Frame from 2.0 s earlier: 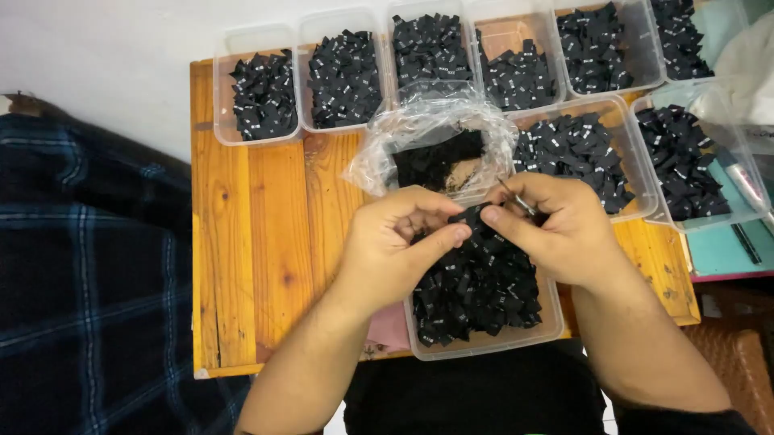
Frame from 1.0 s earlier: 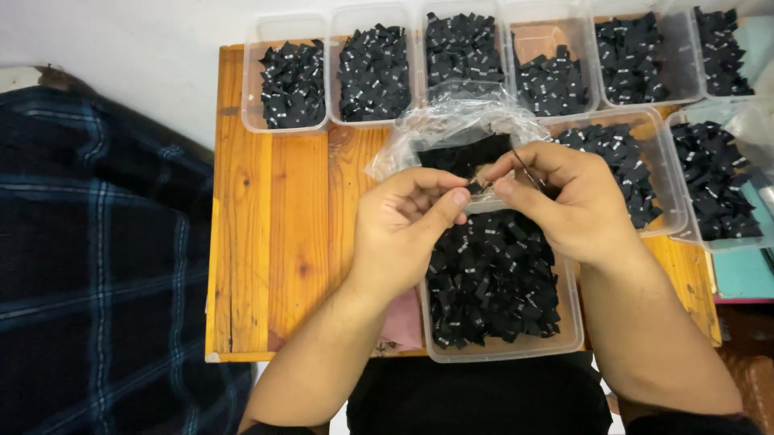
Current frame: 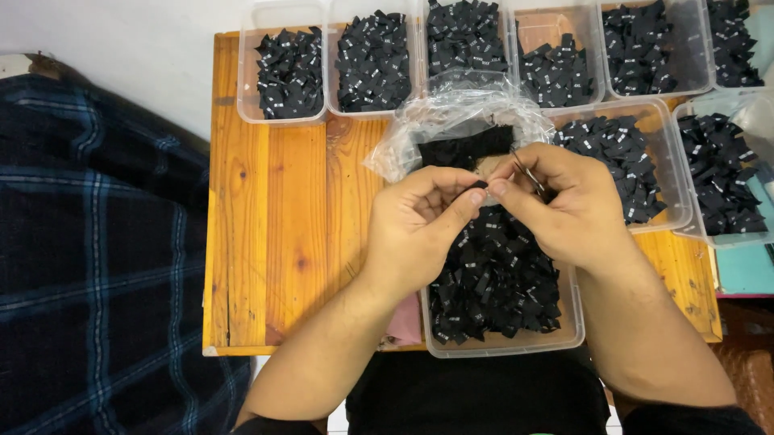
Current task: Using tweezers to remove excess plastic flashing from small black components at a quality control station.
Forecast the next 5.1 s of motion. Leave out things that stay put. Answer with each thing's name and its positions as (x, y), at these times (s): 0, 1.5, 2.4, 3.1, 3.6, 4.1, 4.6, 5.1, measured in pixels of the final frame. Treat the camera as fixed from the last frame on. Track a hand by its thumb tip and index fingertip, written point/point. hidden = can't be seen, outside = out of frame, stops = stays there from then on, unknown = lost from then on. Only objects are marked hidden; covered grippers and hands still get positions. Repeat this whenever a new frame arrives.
black metal thread snips: (533, 181) (495, 199) (495, 197) (503, 184) (517, 178) (533, 185) stops
small black fabric label: (480, 185) (468, 192) (470, 187) (465, 178) (445, 166) (464, 188) (477, 187) (485, 192)
left hand: (483, 192)/(481, 175) (463, 189)/(467, 186) (466, 186)/(470, 181) (456, 178)/(458, 172) (445, 177)/(437, 161) (456, 185)/(457, 175) (468, 193)/(458, 187) (481, 200)/(482, 184)
right hand: (493, 182)/(492, 179) (491, 206)/(482, 195) (487, 203)/(482, 193) (484, 177)/(478, 172) (498, 183)/(504, 154) (497, 193)/(497, 167) (491, 196)/(487, 183) (496, 193)/(492, 188)

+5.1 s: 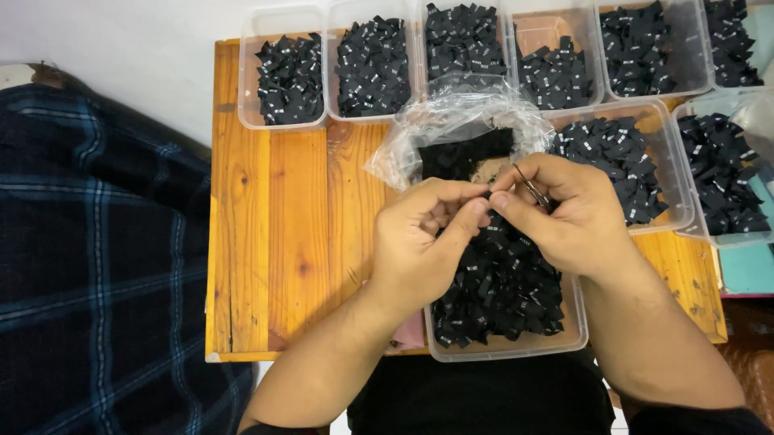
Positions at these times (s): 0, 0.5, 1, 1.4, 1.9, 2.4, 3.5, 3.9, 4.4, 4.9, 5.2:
black metal thread snips: (536, 192) (532, 190) (514, 193) (498, 197) (496, 204) (495, 202) (495, 198) (496, 197) (529, 193) (540, 191) (588, 159)
small black fabric label: (486, 195) (484, 194) (459, 187) (456, 187) (460, 191) (461, 190) (464, 187) (462, 188) (468, 201) (487, 214) (527, 186)
left hand: (482, 203)/(483, 187) (483, 199)/(482, 184) (451, 186)/(464, 193) (447, 188)/(461, 191) (452, 191)/(461, 188) (453, 193)/(463, 189) (460, 190)/(464, 183) (460, 190)/(463, 185) (485, 211)/(475, 175) (500, 229)/(482, 185) (460, 188)/(450, 158)
right hand: (497, 195)/(493, 191) (498, 193)/(493, 188) (495, 194)/(486, 187) (494, 199)/(483, 196) (485, 202)/(476, 203) (485, 203)/(479, 202) (489, 198)/(481, 199) (490, 194)/(482, 200) (504, 208)/(497, 193) (507, 200)/(506, 206) (552, 177)/(558, 186)

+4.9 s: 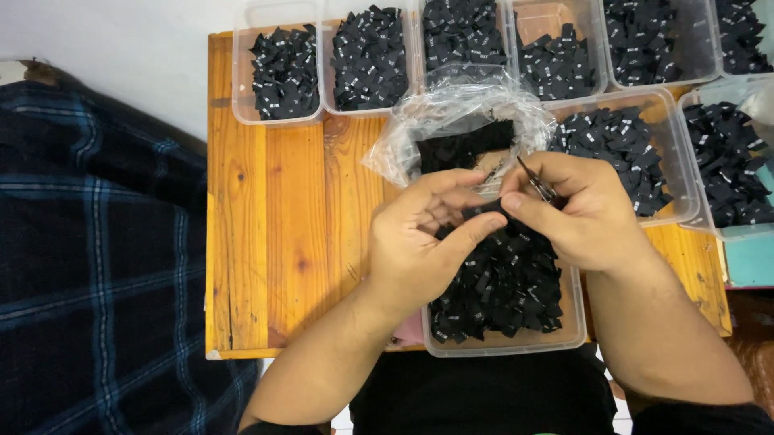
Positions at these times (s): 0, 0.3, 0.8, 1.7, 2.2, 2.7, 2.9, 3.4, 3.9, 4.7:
black metal thread snips: (541, 185) (590, 151) (716, 94) outside (589, 148) (567, 174) (563, 177) (552, 192) (540, 215) (539, 261)
small black fabric label: (486, 209) (528, 180) hidden hidden hidden hidden hidden hidden hidden hidden
left hand: (499, 224)/(481, 179) (458, 183)/(447, 152) (474, 189)/(475, 180) (476, 203)/(492, 201) (455, 229)/(463, 223) (474, 234)/(465, 226) (474, 239)/(471, 220) (478, 226)/(474, 233) (483, 222)/(486, 214) (482, 226)/(473, 187)
right hand: (506, 195)/(506, 200) (553, 170)/(559, 180) (685, 74)/(680, 81) (768, 45)/(771, 47) (549, 145)/(532, 131) (527, 169)/(505, 161) (521, 173)/(503, 159) (506, 202)/(495, 183) (493, 224)/(495, 218) (485, 220)/(491, 221)

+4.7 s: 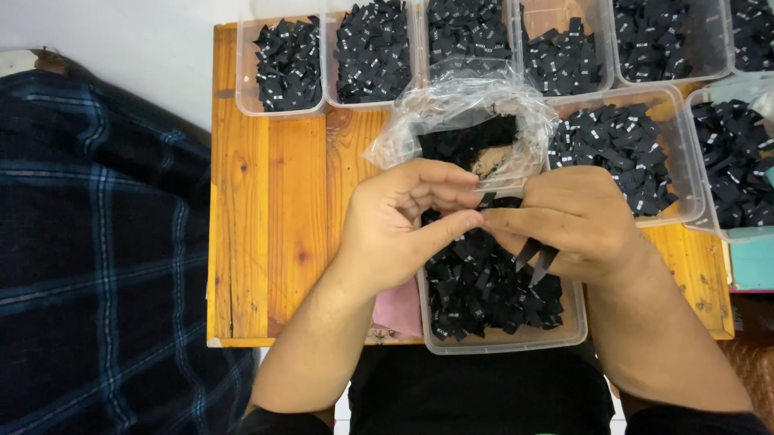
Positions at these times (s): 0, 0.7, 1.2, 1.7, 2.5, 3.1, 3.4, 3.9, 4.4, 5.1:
black metal thread snips: (536, 256) (555, 199) (551, 190) (528, 175) (514, 205) (515, 206) (516, 204) (515, 206) (513, 208) (513, 212)
small black fabric label: (485, 203) (486, 207) (480, 193) (470, 184) (467, 197) (468, 200) (467, 199) (468, 201) (470, 201) (471, 207)
left hand: (480, 220)/(472, 180) (481, 217)/(473, 164) (480, 204)/(479, 186) (466, 195)/(469, 184) (461, 198)/(466, 204) (461, 200)/(465, 208) (461, 200)/(463, 208) (462, 201)/(467, 212) (465, 201)/(466, 210) (466, 205)/(469, 217)
right hand: (483, 214)/(488, 215) (495, 201)/(494, 196) (492, 190)/(495, 190) (542, 186)/(497, 164) (496, 223)/(485, 186) (496, 225)/(484, 187) (498, 223)/(488, 185) (495, 228)/(485, 192) (494, 227)/(484, 192) (493, 232)/(487, 199)

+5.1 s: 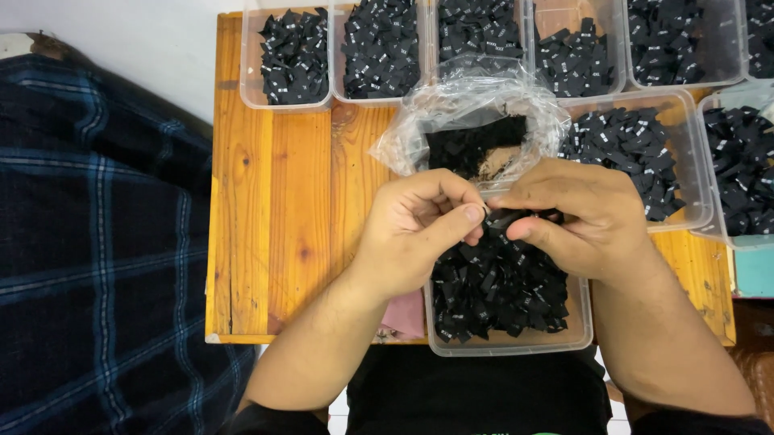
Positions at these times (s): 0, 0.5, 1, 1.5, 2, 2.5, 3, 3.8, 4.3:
small black fabric label: (485, 209) (486, 210) (486, 211) (484, 207) (461, 178) (476, 188) (478, 190) (480, 193) (483, 195)
left hand: (480, 207)/(482, 219) (481, 211)/(482, 222) (482, 211)/(482, 223) (479, 208)/(483, 208) (456, 182)/(458, 180) (470, 191)/(471, 188) (472, 193)/(475, 191) (474, 195)/(477, 195) (477, 198)/(482, 199)
right hand: (505, 234)/(499, 201) (508, 229)/(502, 201) (506, 232)/(502, 203) (513, 217)/(508, 196) (498, 224)/(493, 189) (503, 207)/(497, 186) stops

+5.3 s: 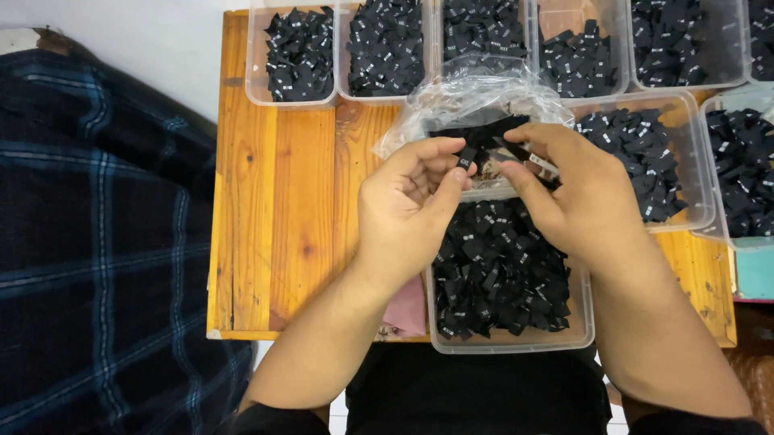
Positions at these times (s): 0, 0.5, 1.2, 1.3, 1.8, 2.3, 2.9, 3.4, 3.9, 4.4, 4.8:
black metal thread snips: (532, 164) (544, 172) (559, 167) (558, 166) (546, 173) (557, 171) (536, 171) (523, 193) stops
small black fabric label: (466, 158) (494, 187) (499, 186) (498, 186) (499, 186) (492, 194) (474, 177) stops
left hand: (461, 173)/(460, 143) (485, 197)/(486, 144) (483, 200)/(488, 153) (483, 197)/(487, 154) (497, 193)/(495, 176) (485, 194)/(488, 201) (469, 180)/(469, 178) (465, 176)/(466, 174) (466, 181)/(468, 182) stops
right hand: (508, 167)/(512, 134) (508, 186)/(503, 175) (521, 169)/(520, 176) (522, 170)/(521, 177) (512, 178)/(515, 186) (521, 172)/(519, 183) (518, 180)/(509, 144) (509, 200)/(507, 175) (502, 203)/(499, 182) stops

